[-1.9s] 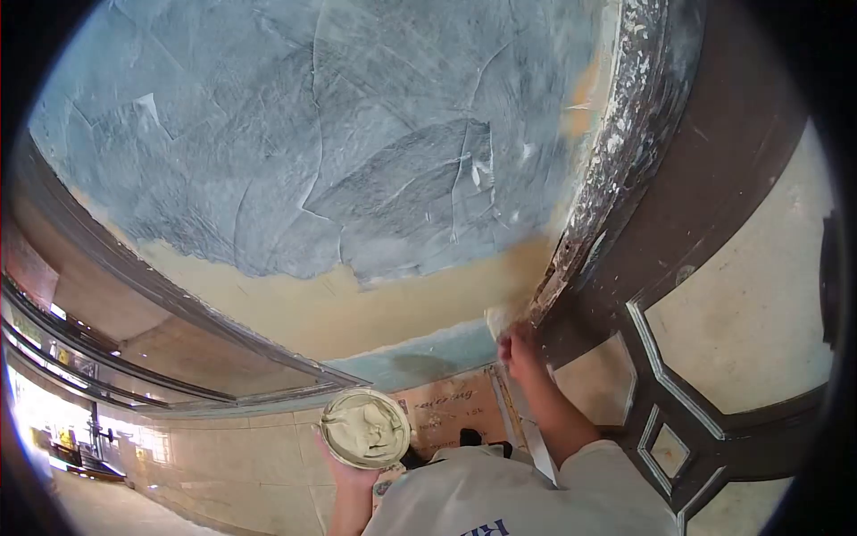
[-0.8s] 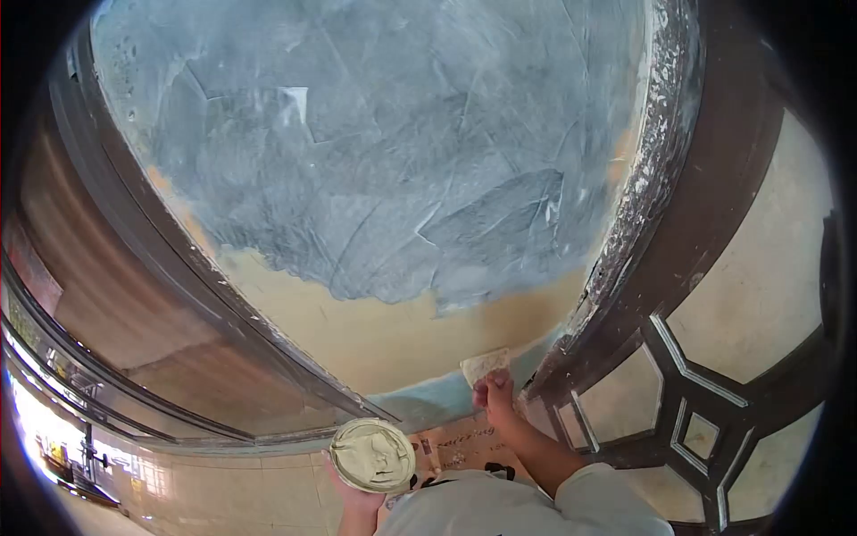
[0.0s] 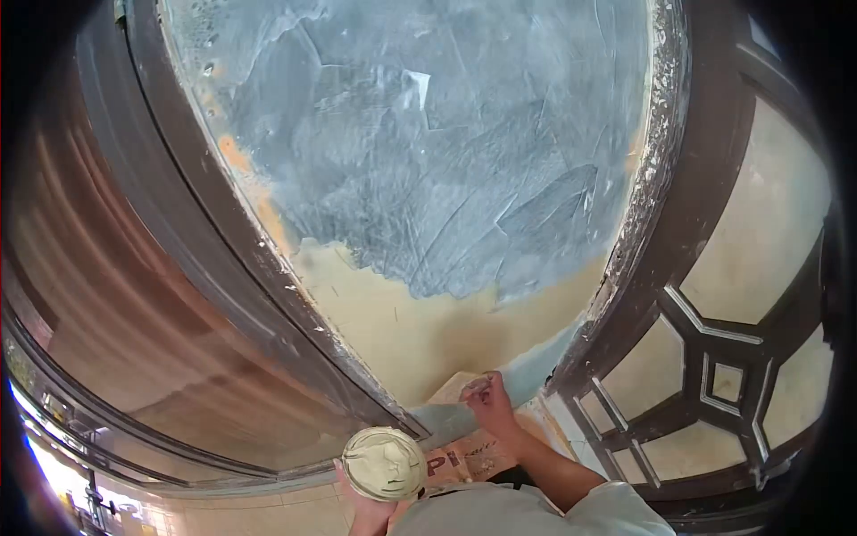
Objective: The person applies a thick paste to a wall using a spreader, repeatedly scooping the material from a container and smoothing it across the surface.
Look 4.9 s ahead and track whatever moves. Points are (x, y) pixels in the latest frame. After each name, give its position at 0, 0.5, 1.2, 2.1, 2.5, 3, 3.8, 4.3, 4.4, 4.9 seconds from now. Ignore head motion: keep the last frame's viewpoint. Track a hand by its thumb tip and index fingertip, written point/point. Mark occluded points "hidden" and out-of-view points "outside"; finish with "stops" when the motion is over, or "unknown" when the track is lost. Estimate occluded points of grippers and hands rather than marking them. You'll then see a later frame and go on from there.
round tub of cream paste: (384, 464) (364, 468) (369, 471) (378, 472) (381, 471) (377, 471) (366, 478) (369, 473) (352, 476) (355, 456)
flat paste-covered spreader: (458, 390) (457, 353) (421, 326) (429, 219) (418, 312) (440, 262) (345, 279) (411, 317) (415, 377) (413, 425)
left hand: (339, 460)/(370, 436) (325, 470)/(349, 444) (323, 467)/(360, 441) (329, 470)/(367, 444) (332, 468)/(370, 442) (328, 469)/(366, 443) (319, 480)/(354, 449) (320, 471)/(355, 445) (311, 489)/(340, 453) (304, 460)/(338, 428)
right hand: (470, 388)/(477, 381) (475, 356)/(470, 352) (455, 333)/(447, 324) (456, 224)/(459, 215) (440, 307)/(442, 301) (464, 259)/(468, 248) (375, 274)/(380, 259) (430, 314)/(434, 299) (431, 375)/(429, 364) (441, 423)/(434, 416)

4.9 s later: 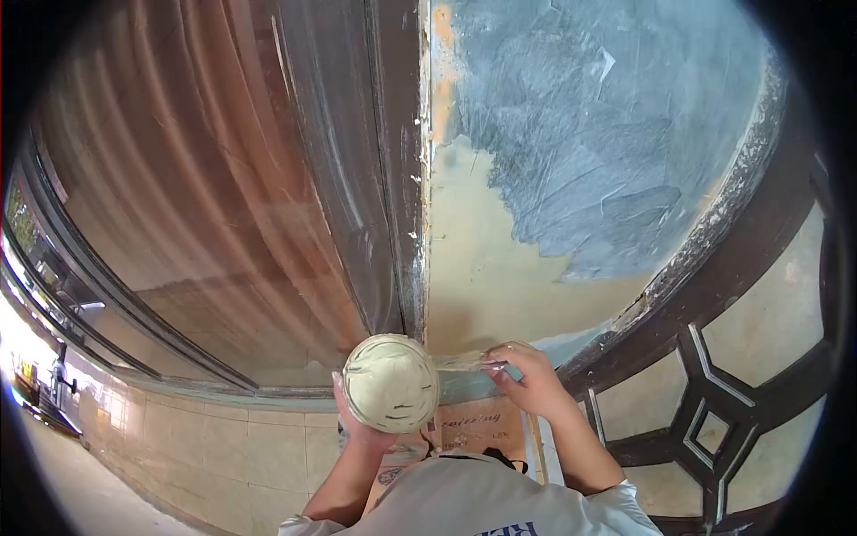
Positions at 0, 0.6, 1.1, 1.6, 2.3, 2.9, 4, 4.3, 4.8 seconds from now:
round tub of cream paste: (391, 383) (450, 391) (486, 398) (516, 399) (536, 403) (524, 413) (494, 385) stops
flat paste-covered spreader: (466, 363) (515, 347) (551, 354) (575, 356) (587, 320) (584, 281) (603, 257) (598, 256) (592, 260)
left hand: (333, 374)/(382, 348) (390, 380)/(439, 354) (429, 388)/(480, 358) (459, 392)/(511, 360) (487, 405)/(523, 372) (478, 417)/(509, 385) (445, 372)/(483, 349) (440, 375)/(479, 348) (439, 377)/(478, 352)
right hand: (494, 369)/(491, 359) (537, 368)/(537, 354) (573, 371)/(576, 353) (587, 372)/(587, 358) (603, 313)/(600, 305) (600, 286)/(599, 278) (617, 269)/(616, 255) (610, 275)/(606, 258) (621, 265)/(618, 250)

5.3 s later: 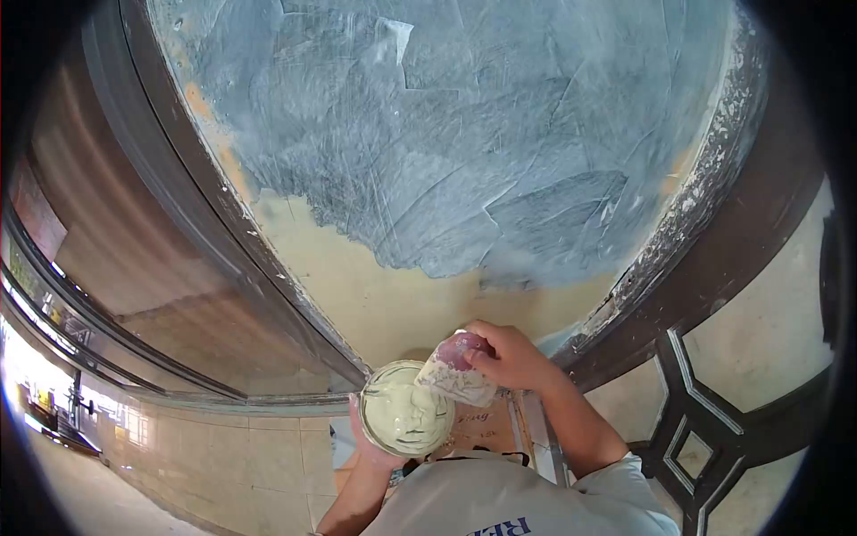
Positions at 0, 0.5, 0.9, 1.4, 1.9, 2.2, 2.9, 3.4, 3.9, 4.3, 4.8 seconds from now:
round tub of cream paste: (407, 409) (418, 411) (412, 405) (451, 416) (431, 421) (418, 424) (390, 421) (371, 418) (346, 420) (342, 417) (337, 418)
flat paste-covered spreader: (458, 370) (468, 377) (490, 363) (515, 307) (510, 264) (505, 254) (476, 264) (419, 275) (364, 258) (369, 249) (322, 293)
left hand: (349, 394)/(399, 372) (358, 396)/(409, 374) (351, 397)/(399, 366) (394, 414)/(438, 384) unknown
right hand: (469, 354)/(468, 338) (477, 363)/(472, 348) (515, 362)/(511, 351) (537, 307)/(537, 295) (528, 273)/(528, 255) (524, 267)/(520, 252) (496, 278)/(495, 270) (443, 290)/(442, 280) (393, 271)/(385, 250) (387, 275)/(383, 258) (359, 309)/(345, 293)

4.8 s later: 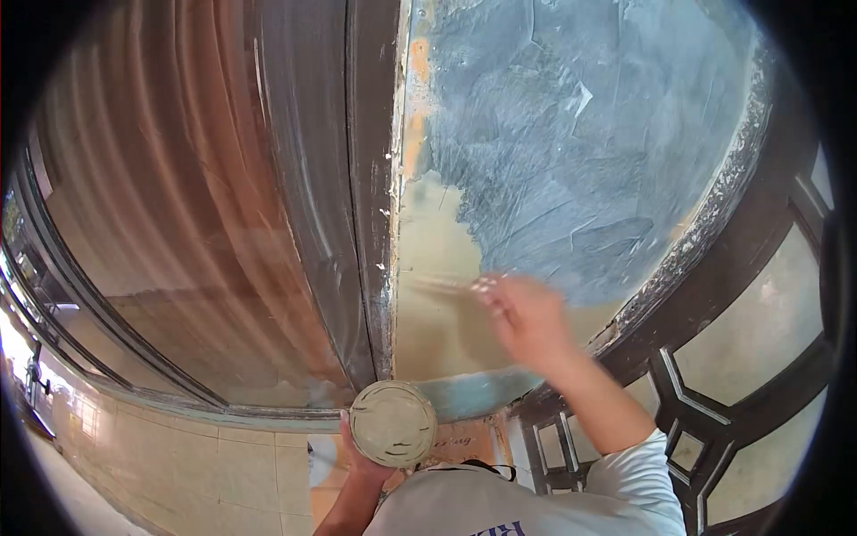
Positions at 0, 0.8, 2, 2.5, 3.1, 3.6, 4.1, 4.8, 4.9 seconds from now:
round tub of cream paste: (394, 423) (400, 424) (410, 413) (446, 418) (465, 421) (474, 429) (472, 436) (478, 428) (480, 429)
flat paste-covered spreader: (453, 284) (480, 225) (475, 389) (504, 378) (553, 355) (544, 332) (547, 331) (547, 319) (583, 293)
left hand: (338, 414)/(382, 391) (345, 412)/(389, 389) (352, 398)/(402, 373) (393, 398)/(442, 382) (415, 408)/(455, 386) (424, 423)/(460, 398) (423, 432)/(458, 405) (429, 426)/(464, 400) (431, 425)/(469, 397)
right hand: (490, 301)/(481, 285) (519, 235)/(513, 221) (504, 396)/(500, 383) (526, 386)/(528, 372) (559, 355)/(560, 348) (555, 336)/(559, 325) (558, 332)/(564, 324) (564, 322)/(565, 314) (591, 302)/(592, 297)

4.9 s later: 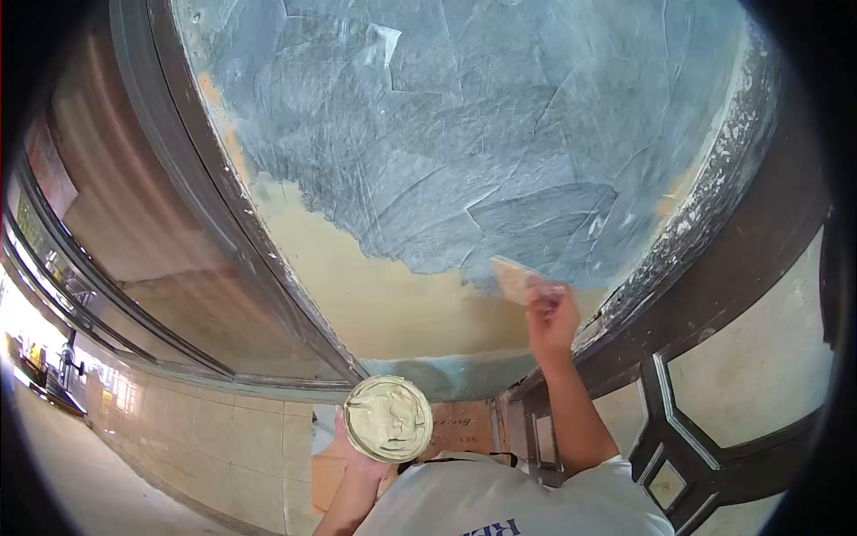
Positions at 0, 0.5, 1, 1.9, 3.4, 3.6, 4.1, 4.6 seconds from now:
round tub of cream paste: (387, 419) (392, 419) (387, 423) (394, 432) (384, 433) (370, 422) (337, 408) (323, 402)
flat paste-covered spreader: (522, 281) (487, 315) (536, 294) (540, 295) (558, 255) (475, 348) (419, 361) (517, 330)
left hand: (336, 406)/(380, 385) (341, 404)/(385, 385) (334, 409)/(378, 389) (341, 416)/(387, 396) (334, 418)/(378, 399) (320, 408)/(362, 387) (291, 390)/(331, 374) (281, 383)/(320, 370)
right hand: (532, 293)/(536, 287) (512, 315)/(516, 312) (542, 304)/(547, 300) (543, 308)/(548, 305) (569, 271)/(570, 267) (496, 352)/(497, 346) (428, 372)/(437, 360) (526, 344)/(534, 337)

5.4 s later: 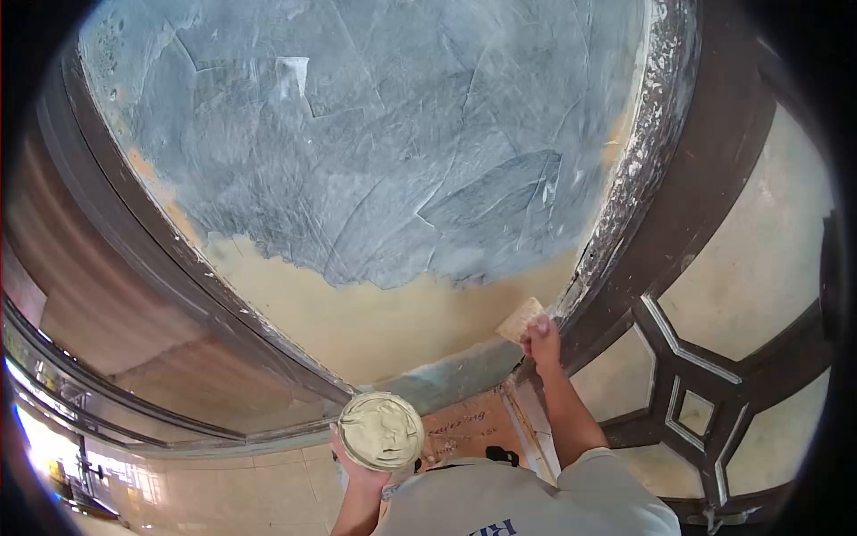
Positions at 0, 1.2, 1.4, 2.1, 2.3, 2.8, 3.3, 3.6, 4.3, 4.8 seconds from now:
round tub of cream paste: (380, 431) (458, 431) (458, 431) (449, 419) (433, 424) (445, 424) (452, 428) (446, 427) (467, 412) (440, 419)
flat paste-covered spreader: (524, 323) (533, 334) (520, 356) (504, 395) (507, 386) (504, 345) (501, 341) (512, 337) (519, 334) (501, 344)
left hand: (332, 426)/(367, 403) (409, 436)/(440, 405) (407, 439)/(435, 405) (388, 437)/(421, 389) (373, 448)/(400, 400) (391, 441)/(418, 397) (398, 448)/(429, 398) (396, 453)/(422, 393) (424, 421)/(440, 377) (383, 449)/(402, 393)
right hand: (530, 322)/(533, 325) (534, 338)/(538, 336) (529, 358)/(532, 353) (508, 388)/(490, 362) (515, 379)/(501, 351) (516, 346)/(521, 325) (520, 346)/(521, 334) (528, 345)/(530, 329) (550, 338)/(544, 323) (526, 361)/(518, 352)

